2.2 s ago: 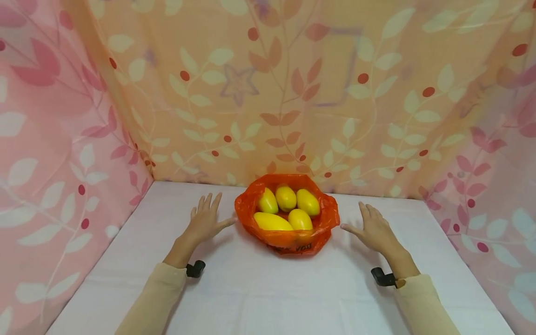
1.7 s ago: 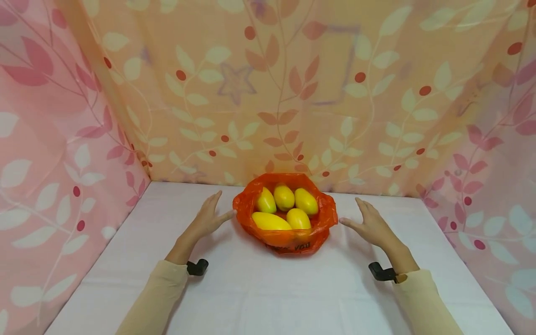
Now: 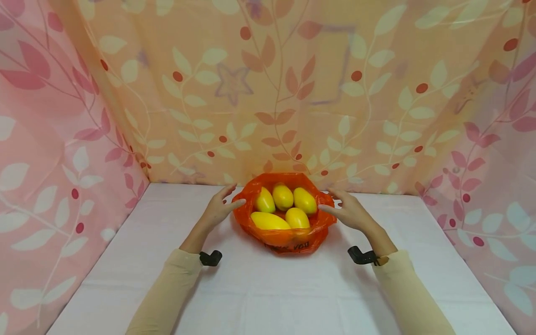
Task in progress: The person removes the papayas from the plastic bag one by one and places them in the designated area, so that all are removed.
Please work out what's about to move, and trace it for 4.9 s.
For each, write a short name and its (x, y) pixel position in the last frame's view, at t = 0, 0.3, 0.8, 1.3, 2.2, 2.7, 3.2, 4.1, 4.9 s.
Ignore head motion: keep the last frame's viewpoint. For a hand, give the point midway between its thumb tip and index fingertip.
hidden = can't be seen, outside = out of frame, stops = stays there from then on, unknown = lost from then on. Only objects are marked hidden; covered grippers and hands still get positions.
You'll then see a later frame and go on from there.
left hand: (239, 191) (243, 191) (246, 191) (250, 192) (256, 198) (257, 196) (250, 197) (245, 193) (249, 195)
right hand: (320, 198) (314, 197) (303, 200) (297, 206) (294, 218) (293, 218) (292, 219) (294, 215) (297, 210)

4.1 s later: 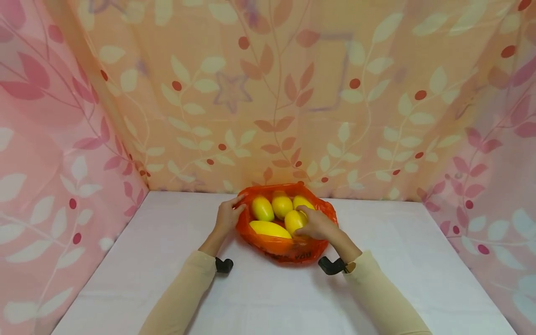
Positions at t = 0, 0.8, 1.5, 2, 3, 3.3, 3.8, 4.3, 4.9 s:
small yellow papaya with green tip: (296, 223) (300, 221) (308, 218) (313, 215) (331, 204) (335, 203) (338, 200) (343, 198) (348, 195)
right hand: (294, 222) (297, 217) (303, 212) (309, 207) (328, 198) (331, 196) (336, 193) (342, 190) (346, 187)

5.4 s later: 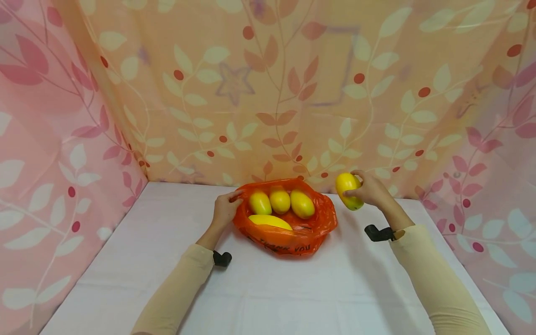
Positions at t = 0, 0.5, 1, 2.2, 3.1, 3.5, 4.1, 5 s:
right hand: (348, 183) (350, 185) (348, 188) (349, 194) (356, 192) (363, 190) (352, 175) (322, 177)

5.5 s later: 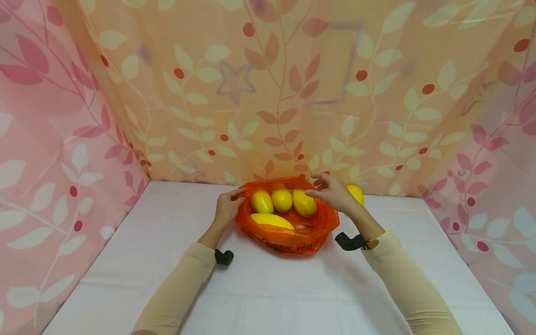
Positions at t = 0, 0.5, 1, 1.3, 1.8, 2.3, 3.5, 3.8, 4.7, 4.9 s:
large yellow papaya: (272, 221) (272, 221) (272, 221) (272, 221) (272, 221) (271, 222) (272, 224) (272, 223) (280, 218) (283, 215)
right hand: (307, 184) (295, 192) (283, 200) (276, 206) (272, 213) (268, 224) (269, 227) (270, 227) (279, 217) (282, 212)

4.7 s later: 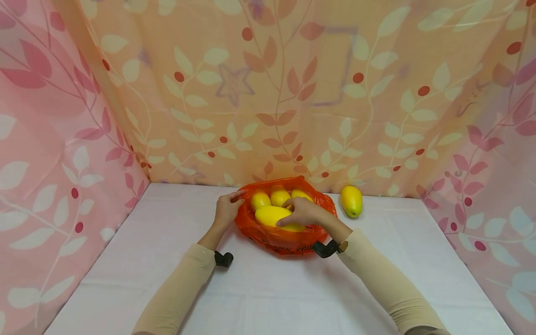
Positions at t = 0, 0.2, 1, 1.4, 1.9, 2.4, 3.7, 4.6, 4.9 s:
large yellow papaya: (279, 219) (282, 216) (292, 210) (295, 206) (300, 198) (309, 187) (344, 171) (367, 174) (371, 174)
right hand: (278, 218) (281, 213) (291, 205) (295, 201) (299, 193) (309, 183) (347, 167) (371, 169) (377, 170)

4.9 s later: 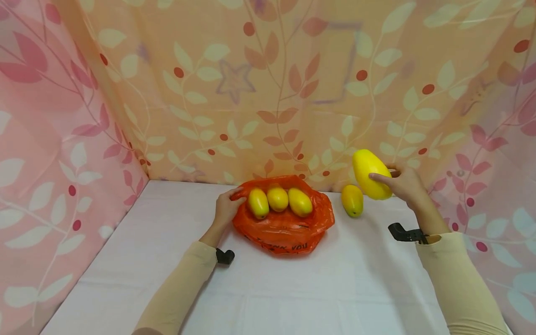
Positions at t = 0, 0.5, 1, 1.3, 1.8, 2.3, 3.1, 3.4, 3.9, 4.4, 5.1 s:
large yellow papaya: (373, 174) (376, 178) (379, 185) (381, 188) (381, 196) (381, 202) (380, 205) (381, 205) (378, 203) stops
right hand: (379, 169) (380, 174) (383, 181) (384, 185) (386, 194) (386, 198) (386, 201) (387, 201) (386, 199) (385, 188) (366, 167)

